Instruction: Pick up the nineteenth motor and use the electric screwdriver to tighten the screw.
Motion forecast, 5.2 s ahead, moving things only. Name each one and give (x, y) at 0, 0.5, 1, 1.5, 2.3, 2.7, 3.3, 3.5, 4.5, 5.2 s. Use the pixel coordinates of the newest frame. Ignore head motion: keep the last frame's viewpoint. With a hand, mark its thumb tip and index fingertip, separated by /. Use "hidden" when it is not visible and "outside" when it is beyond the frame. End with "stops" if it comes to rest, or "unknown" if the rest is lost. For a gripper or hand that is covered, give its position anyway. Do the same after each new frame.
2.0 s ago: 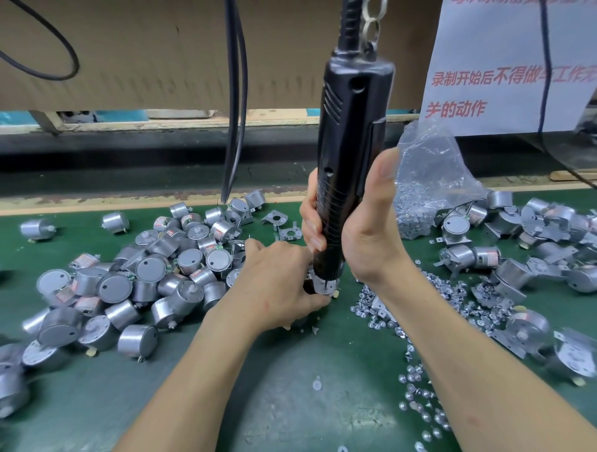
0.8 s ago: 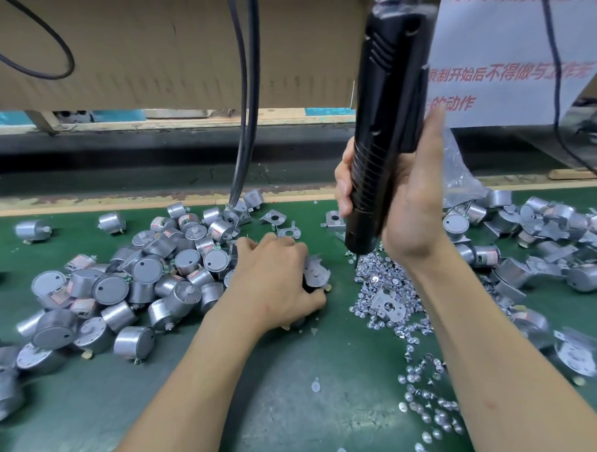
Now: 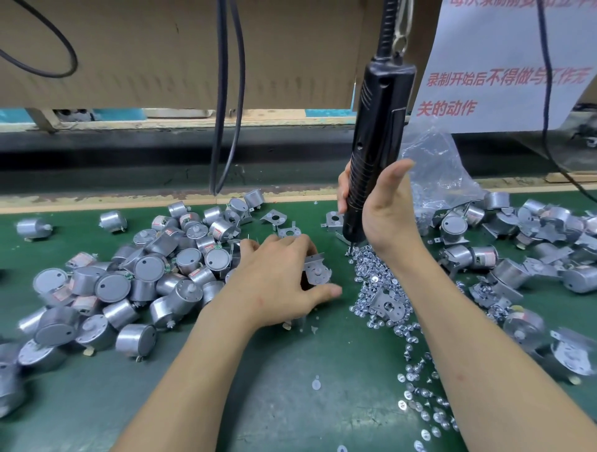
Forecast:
black electric screwdriver: (375, 149) (371, 153) (368, 153) (368, 154) (378, 130) (387, 127) (372, 136) (367, 137) (352, 143) (341, 146)
silver motor with bracket: (317, 273) (318, 273) (318, 272) (322, 273) (327, 274) stops
left hand: (339, 282)/(311, 258) (327, 278)/(311, 255) (330, 277)/(313, 254) (334, 279)/(317, 256) (340, 283)/(322, 260) (338, 284)/(326, 257) (338, 284)/(322, 261) (338, 284)/(320, 261) (335, 283)/(318, 261) (334, 283)/(315, 260)
right hand: (402, 149)/(342, 180) (395, 151)/(341, 182) (393, 150)/(338, 184) (392, 147)/(338, 183) (415, 122)/(341, 169) (430, 124)/(343, 167) (405, 133)/(329, 176) (401, 135)/(324, 179) (385, 139)/(316, 181) (364, 130)/(313, 186)

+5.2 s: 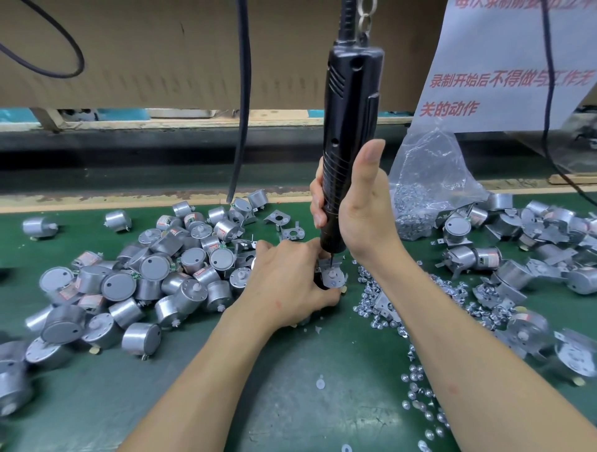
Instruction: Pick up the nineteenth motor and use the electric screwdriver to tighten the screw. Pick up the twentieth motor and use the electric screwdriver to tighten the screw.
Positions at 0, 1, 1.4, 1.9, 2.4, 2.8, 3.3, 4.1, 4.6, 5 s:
black electric screwdriver: (347, 147) (368, 124) (354, 102) (354, 102) (354, 102) (354, 102) (264, 141) (350, 147) (352, 153) (352, 157)
silver motor with bracket: (332, 277) (334, 277) (346, 262) (441, 250) hidden hidden hidden hidden hidden hidden
round silver motor: hidden hidden hidden (281, 297) (281, 297) (311, 312) (316, 290) (319, 281) stops
left hand: (338, 284)/(319, 261) (344, 288)/(330, 263) (355, 279)/(340, 247) (430, 275)/(444, 223) (501, 260)/(496, 242) (333, 307)/(318, 281) (322, 290)/(314, 267) (322, 252)/(304, 247) (292, 258)/(286, 246) (288, 256)/(281, 257)
right hand: (372, 132)/(319, 187) (396, 127)/(335, 165) (369, 170)/(378, 140) (429, 256)/(424, 243) (576, 225)/(512, 219) (292, 194)/(310, 146) (245, 137)/(248, 125) (341, 130)/(330, 171) (338, 138)/(333, 182) (340, 143)/(333, 183)

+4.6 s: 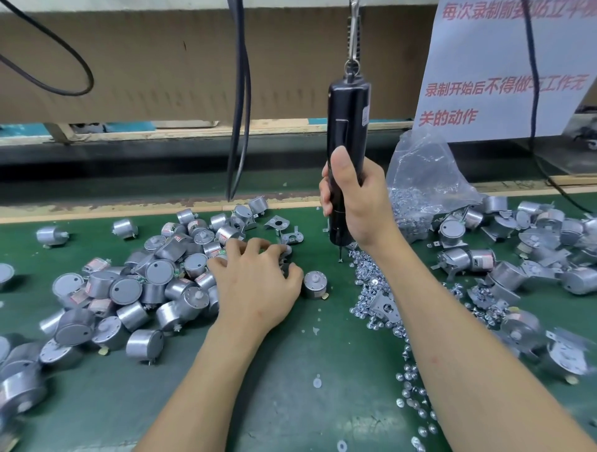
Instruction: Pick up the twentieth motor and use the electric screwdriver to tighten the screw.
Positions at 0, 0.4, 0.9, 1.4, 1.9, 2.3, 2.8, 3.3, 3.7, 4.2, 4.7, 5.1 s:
black electric screwdriver: (346, 160) (347, 164) (348, 166) (353, 167) (356, 168) (359, 155) (363, 140) (361, 141) (335, 165) (339, 164) (338, 167) (336, 171)
flat metal bracket: (285, 253) (281, 264) (280, 247) (311, 256) (305, 260) (315, 273) (316, 280) stops
left hand: (290, 262)/(285, 251) (287, 260)/(280, 262) (293, 251)/(282, 234) (321, 294)/(316, 240) (324, 283)/(313, 247) (327, 292)/(321, 256) (329, 294)/(319, 260) (327, 293)/(318, 260) (327, 290)/(314, 268) (327, 290)/(316, 267) (326, 291)/(313, 269) (328, 291)/(312, 271)
right hand: (329, 147)/(328, 188) (331, 152)/(327, 190) (333, 151)/(330, 191) (338, 152)/(331, 194) (341, 152)/(333, 194) (347, 139)/(335, 186) (356, 131)/(333, 169) (367, 131)/(322, 177) (340, 150)/(305, 205) (342, 150)/(308, 206) (339, 152)/(308, 208) (332, 157)/(307, 217)

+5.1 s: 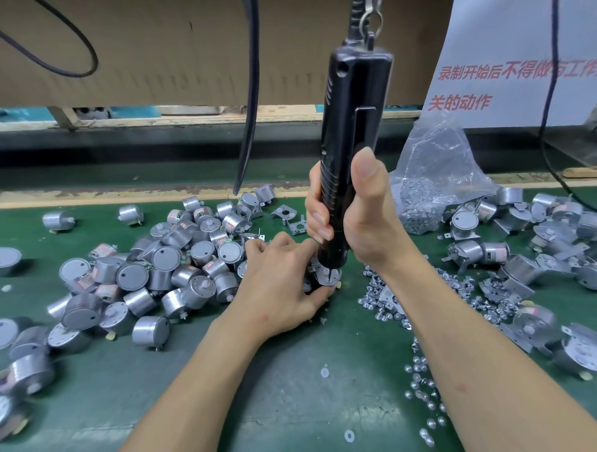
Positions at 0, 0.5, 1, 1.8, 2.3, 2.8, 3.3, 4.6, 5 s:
black electric screwdriver: (349, 157) (350, 160) (346, 157) (375, 151) (372, 156) (375, 153) (374, 155) (361, 137) (357, 140)
left hand: (336, 281)/(320, 261) (336, 283)/(318, 264) (337, 284)/(318, 264) (330, 266)/(328, 254) (348, 286)/(331, 255) (341, 280)/(329, 257) (343, 279)/(329, 257) (345, 282)/(328, 249) (345, 282)/(328, 249)
right hand: (351, 137)/(319, 203) (348, 136)/(318, 203) (357, 137)/(314, 201) (382, 136)/(344, 177) (375, 142)/(344, 182) (381, 139)/(343, 180) (379, 141)/(342, 181) (357, 129)/(322, 166) (352, 133)/(319, 171)

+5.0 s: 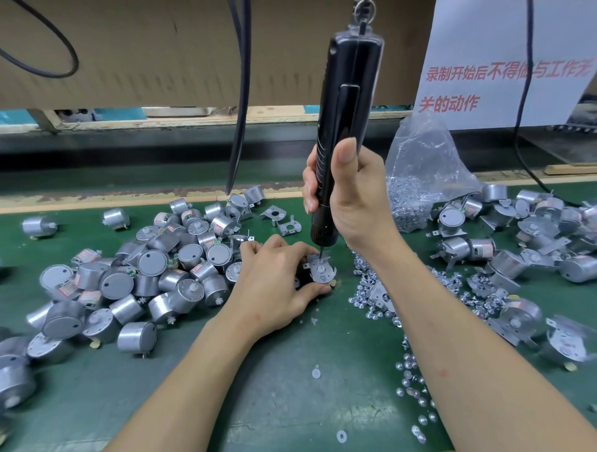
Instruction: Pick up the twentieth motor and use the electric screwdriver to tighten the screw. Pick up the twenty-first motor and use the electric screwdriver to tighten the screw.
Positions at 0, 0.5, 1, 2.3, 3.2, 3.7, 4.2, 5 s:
black electric screwdriver: (341, 138) (335, 142) (328, 143) (232, 135) (212, 142) (339, 121) (357, 139) (360, 145)
round silver motor: (322, 273) (322, 274) (321, 273) (535, 244) hidden hidden hidden hidden
flat metal bracket: (320, 268) (321, 269) (320, 268) (542, 257) hidden hidden hidden hidden
round silver motor: hidden hidden hidden (298, 290) (315, 269) (321, 261) (311, 258) (314, 265)
left hand: (335, 282)/(318, 249) (335, 280)/(317, 248) (334, 280)/(316, 251) (450, 260)/(429, 187) (282, 290)/(302, 265) (316, 245)/(316, 248) (320, 268)/(307, 252) (284, 241)/(279, 226)
right hand: (336, 131)/(306, 170) (319, 125)/(308, 179) (310, 130)/(309, 189) (532, 229)/(506, 218) (201, 173)/(216, 138) (310, 123)/(317, 139) (357, 133)/(333, 158) (357, 136)/(337, 163)

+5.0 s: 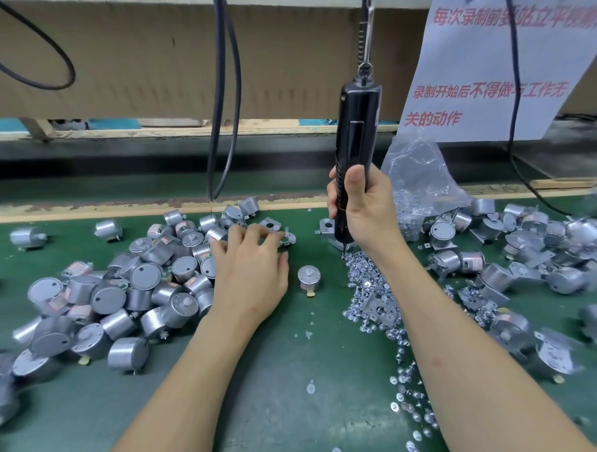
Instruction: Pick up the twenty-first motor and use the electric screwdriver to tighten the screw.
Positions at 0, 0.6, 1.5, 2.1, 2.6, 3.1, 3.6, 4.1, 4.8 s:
black electric screwdriver: (354, 162) (356, 163) (350, 165) (353, 162) (351, 160) (358, 151) (351, 149) (351, 145) (331, 161)
flat metal bracket: (286, 240) (290, 241) (291, 258) (293, 252) (291, 248) (303, 268) (307, 272) stops
left hand: (279, 254)/(274, 238) (289, 253)/(282, 246) (318, 286)/(305, 267) (295, 262)/(287, 247) (298, 257)/(287, 237) (308, 282)/(309, 249) (316, 288)/(312, 255) (316, 289)/(314, 257) (315, 288)/(306, 267)
right hand: (352, 155)/(331, 178) (354, 156)/(331, 180) (347, 160)/(327, 182) (351, 156)/(327, 179) (352, 153)/(324, 178) (360, 146)/(326, 173) (355, 149)/(311, 180) (353, 148)/(310, 178) (332, 161)/(294, 191)

